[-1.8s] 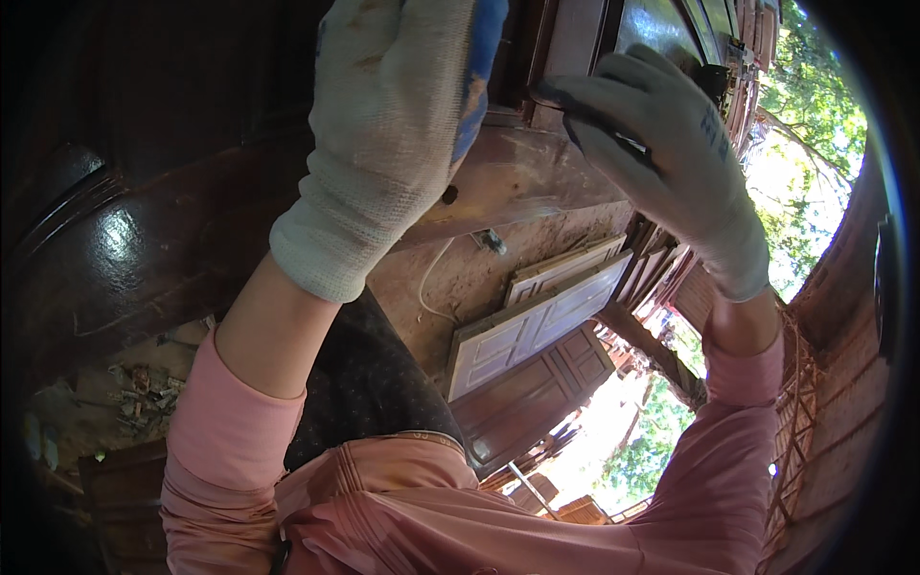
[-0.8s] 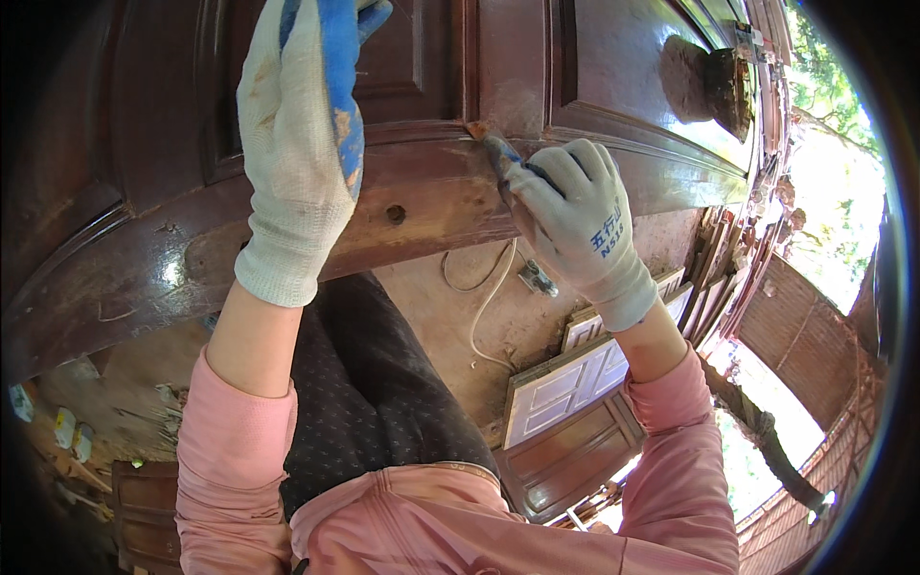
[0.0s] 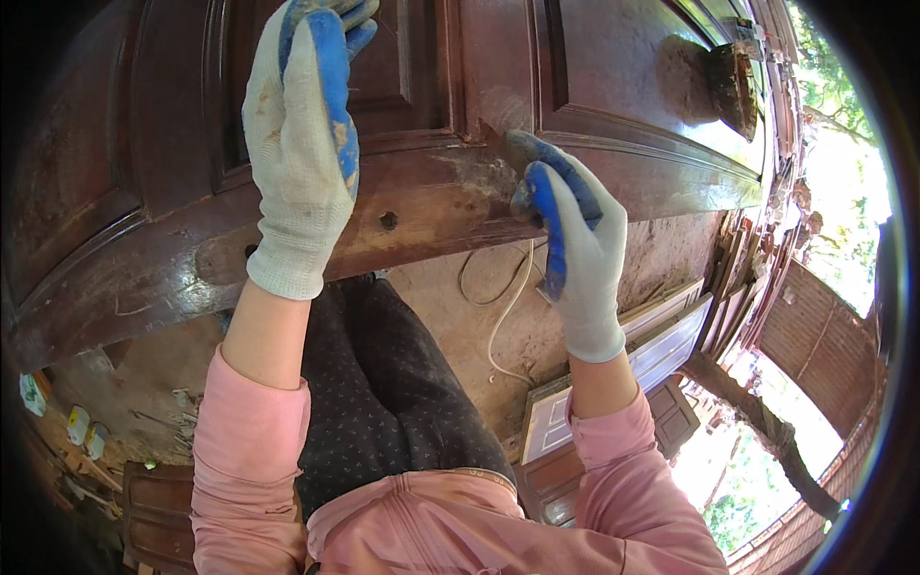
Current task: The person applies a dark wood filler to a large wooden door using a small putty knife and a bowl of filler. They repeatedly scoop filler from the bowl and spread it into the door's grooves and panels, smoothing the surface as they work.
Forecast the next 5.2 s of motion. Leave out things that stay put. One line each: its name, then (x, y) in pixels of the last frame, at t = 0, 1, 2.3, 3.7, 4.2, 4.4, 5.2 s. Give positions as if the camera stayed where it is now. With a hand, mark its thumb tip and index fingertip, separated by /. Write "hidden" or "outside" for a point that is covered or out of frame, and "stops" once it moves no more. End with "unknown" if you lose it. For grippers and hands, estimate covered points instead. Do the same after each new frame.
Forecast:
small metal putty knife: (506, 147) (481, 150) (457, 162) (461, 173) (458, 176) (466, 175) (456, 175)
left hand: (305, 17)/outside (292, 31)/outside (351, 53)/(393, 17) (370, 61)/(416, 29) (372, 59)/(418, 27) (368, 61)/(414, 30) (377, 58)/(419, 28)
right hand: (539, 170)/(523, 139) (515, 187)/(498, 153) (438, 215)/(466, 172) (423, 221)/(453, 185) (432, 228)/(453, 196) (435, 224)/(458, 196) (446, 218)/(467, 181)

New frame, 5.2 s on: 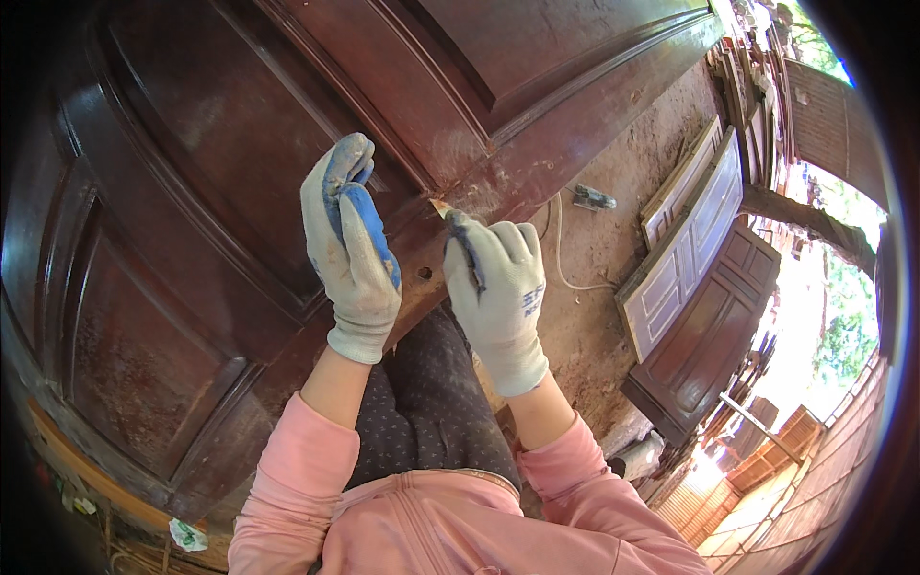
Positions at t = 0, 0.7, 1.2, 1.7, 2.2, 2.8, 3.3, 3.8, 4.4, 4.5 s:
small metal putty knife: (447, 214) (461, 213) (455, 200) (444, 88) hidden outside outside outside (504, 161) (488, 192)
left hand: (344, 194)/(350, 142) (270, 108)/(248, 60) (265, 111)/(247, 61) (262, 97)/(220, 69) (268, 99)/(227, 68) (270, 104)/(231, 72) (268, 105)/(229, 72) (271, 99)/(232, 68) (259, 80)/(220, 49) (257, 78)/(218, 48)
right hand: (458, 247)/(457, 215) (484, 252)/(478, 223) (496, 225)/(472, 204) (481, 103)/(466, 73) outside unknown

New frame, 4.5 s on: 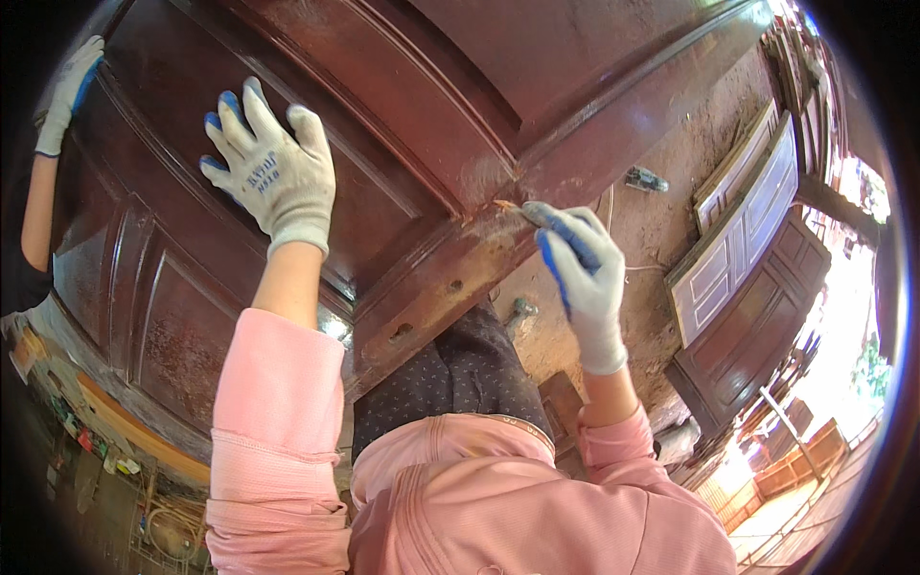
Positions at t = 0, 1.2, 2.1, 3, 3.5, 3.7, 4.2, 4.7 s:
small metal putty knife: (517, 211) (478, 225) (485, 226) (514, 214) (544, 179) (537, 174) (522, 177) (384, 290)
left hand: (294, 106)/(249, 81) (297, 99)/(248, 73) (300, 97)/(251, 72) (296, 98)/(248, 73) (294, 103)/(247, 79) (296, 103)/(246, 79) (267, 356)/(251, 285) (288, 363)/(278, 318)
right hand: (541, 238)/(534, 209) (484, 261)/(485, 232) (489, 260)/(491, 235) (532, 244)/(533, 222) (563, 204)/(560, 183) (563, 200)/(552, 178) (544, 202)/(528, 183) (417, 297)/(392, 291)

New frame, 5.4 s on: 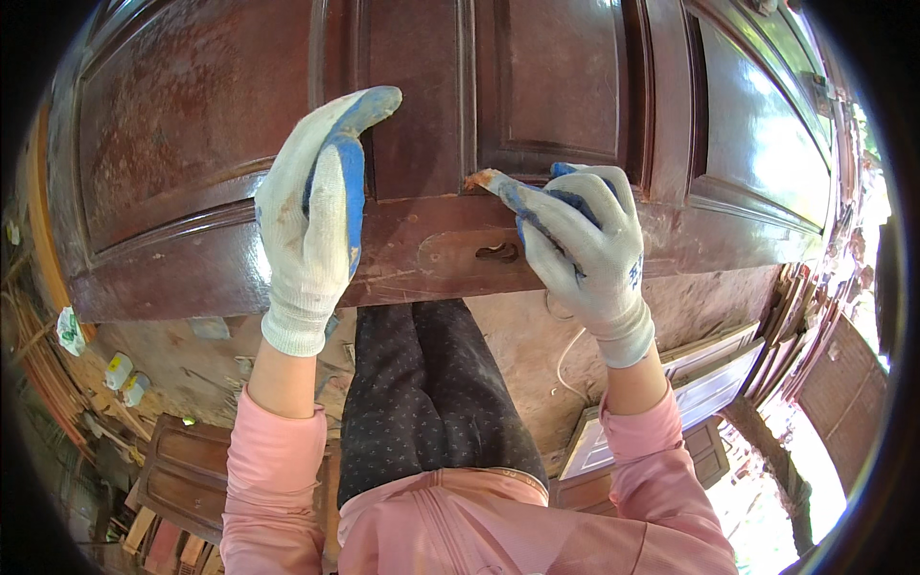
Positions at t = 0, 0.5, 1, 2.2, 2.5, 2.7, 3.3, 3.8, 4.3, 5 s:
small metal putty knife: (494, 183) (487, 199) (494, 198) (496, 195) (488, 180) (478, 194) (472, 226) (492, 217) (499, 194) (485, 177)
left hand: (336, 147)/(375, 105) (340, 153)/(366, 105) (345, 156)/(368, 104) (346, 157)/(368, 108) (345, 157)/(368, 111) (340, 155)/(365, 113) (348, 163)/(373, 116) (347, 169)/(368, 119) (340, 161)/(365, 117) (342, 162)/(363, 117)
right hand: (529, 229)/(514, 193) (512, 244)/(499, 213) (511, 245)/(507, 209) (534, 211)/(529, 190) (520, 176)/(513, 156) (518, 225)/(505, 192) (486, 274)/(478, 245) (502, 262)/(500, 230) (534, 213)/(530, 194) (484, 148)/(500, 143)

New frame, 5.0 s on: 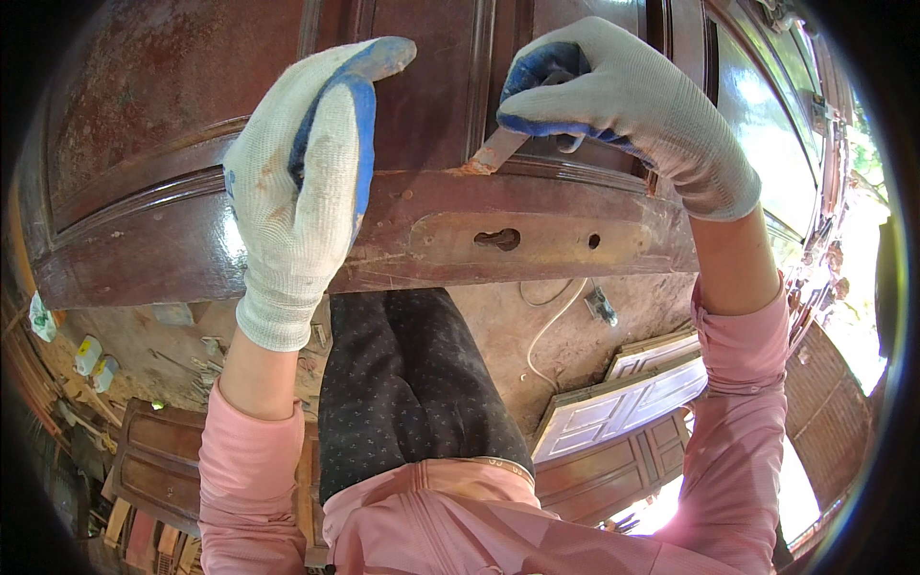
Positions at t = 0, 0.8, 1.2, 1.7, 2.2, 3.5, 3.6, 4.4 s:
small metal putty knife: (499, 148) (528, 133) (531, 176) (578, 192) (599, 175) (617, 165) (618, 160) (654, 146)
left hand: (345, 106)/(374, 59) (352, 106)/(382, 65) (354, 107)/(384, 66) (416, 81)/(440, 46) (511, 43)/(528, 21) (553, 31)/(560, 14) (556, 29)/(563, 15) (563, 22)/(567, 9)
right hand: (505, 115)/(517, 113) (567, 107)/(554, 98) (560, 239)/(547, 199) (605, 234)/(611, 183) (610, 230)/(630, 167) (611, 241)/(640, 177) (613, 238)/(643, 175) (686, 194)/(676, 156)

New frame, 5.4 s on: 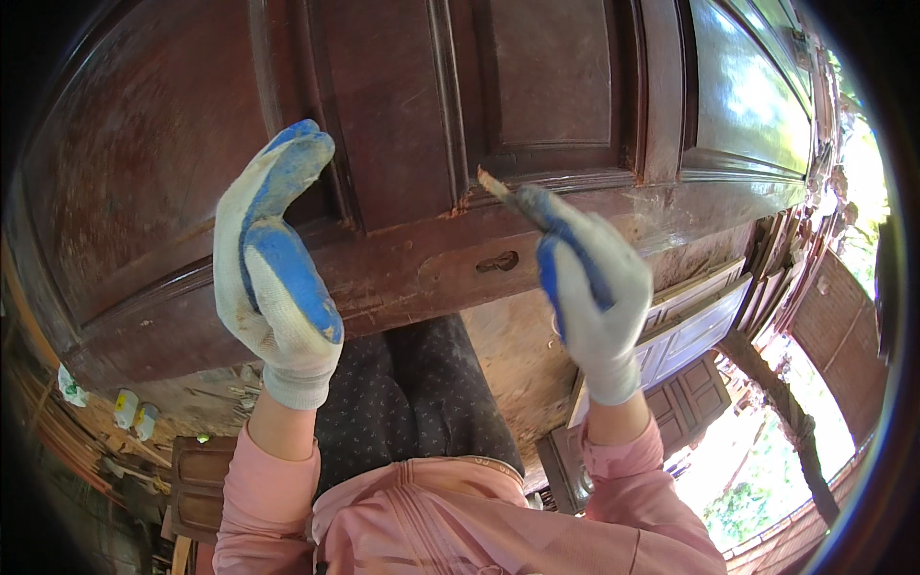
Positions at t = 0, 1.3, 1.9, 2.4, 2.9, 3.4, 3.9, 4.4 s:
small metal putty knife: (503, 194) (332, 273) (306, 269) (311, 272) (324, 266) (375, 275) (387, 278) (389, 284)
left hand: (251, 243)/(284, 148) (198, 313)/(183, 290) (208, 314)/(192, 294) (209, 314)/(192, 296) (210, 308)/(194, 294) (206, 305)/(190, 289) stops
right hand: (537, 248)/(537, 196) (384, 304)/(353, 275) (355, 261)/(321, 253) (365, 273)/(322, 264) (382, 282)/(338, 252) (421, 312)/(397, 300) (425, 319)/(401, 301) (437, 323)/(404, 298)

